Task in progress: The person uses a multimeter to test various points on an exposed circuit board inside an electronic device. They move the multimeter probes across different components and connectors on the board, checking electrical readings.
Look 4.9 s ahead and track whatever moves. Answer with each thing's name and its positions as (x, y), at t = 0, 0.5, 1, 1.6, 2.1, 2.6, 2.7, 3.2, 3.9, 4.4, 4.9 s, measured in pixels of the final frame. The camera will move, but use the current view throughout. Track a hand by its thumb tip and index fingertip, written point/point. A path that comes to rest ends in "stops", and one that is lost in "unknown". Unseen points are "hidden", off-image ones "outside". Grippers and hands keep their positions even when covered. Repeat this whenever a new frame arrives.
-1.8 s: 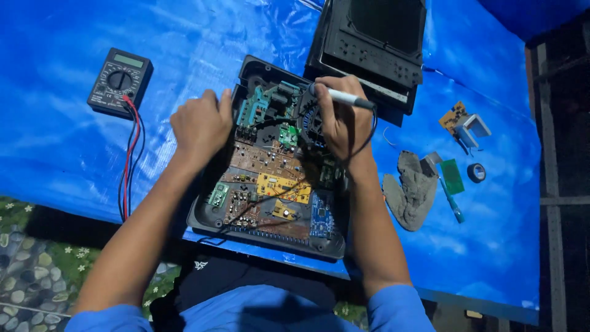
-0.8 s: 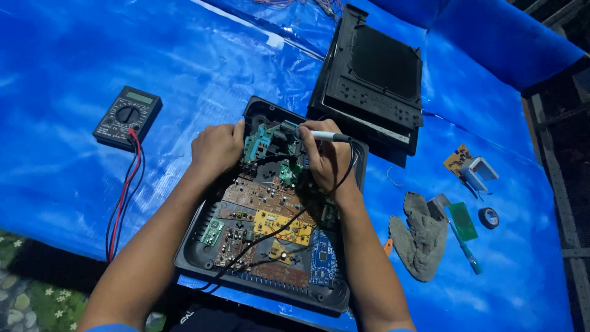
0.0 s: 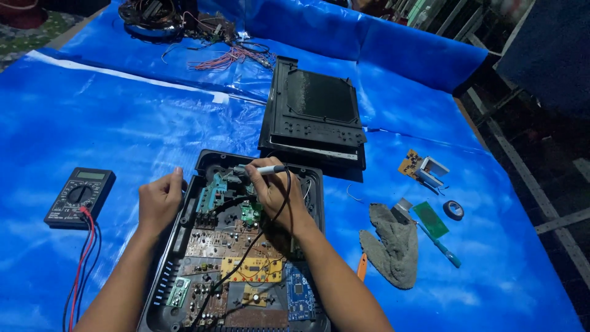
left hand: (177, 170)/(184, 194) (193, 182)/(189, 184) (191, 182)/(194, 179) stops

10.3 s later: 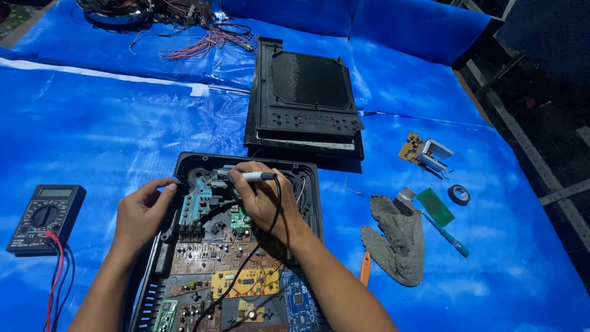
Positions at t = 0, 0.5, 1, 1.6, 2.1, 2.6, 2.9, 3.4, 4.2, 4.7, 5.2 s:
white and grey corded soldering iron: (244, 176) (245, 176) (246, 177) (265, 170) (393, 173) (530, 135) (417, 135) (312, 155) (298, 162) (295, 164) (294, 165)
right hand: (234, 173)/(234, 173) (234, 172)/(234, 172) (234, 173)/(234, 173) (252, 162)/(250, 162) (384, 160)/(373, 140) (567, 205)/(544, 191) (412, 125)/(390, 122) (302, 155)/(300, 159) (289, 163)/(293, 163) (285, 165)/(290, 166) (285, 165)/(289, 168)

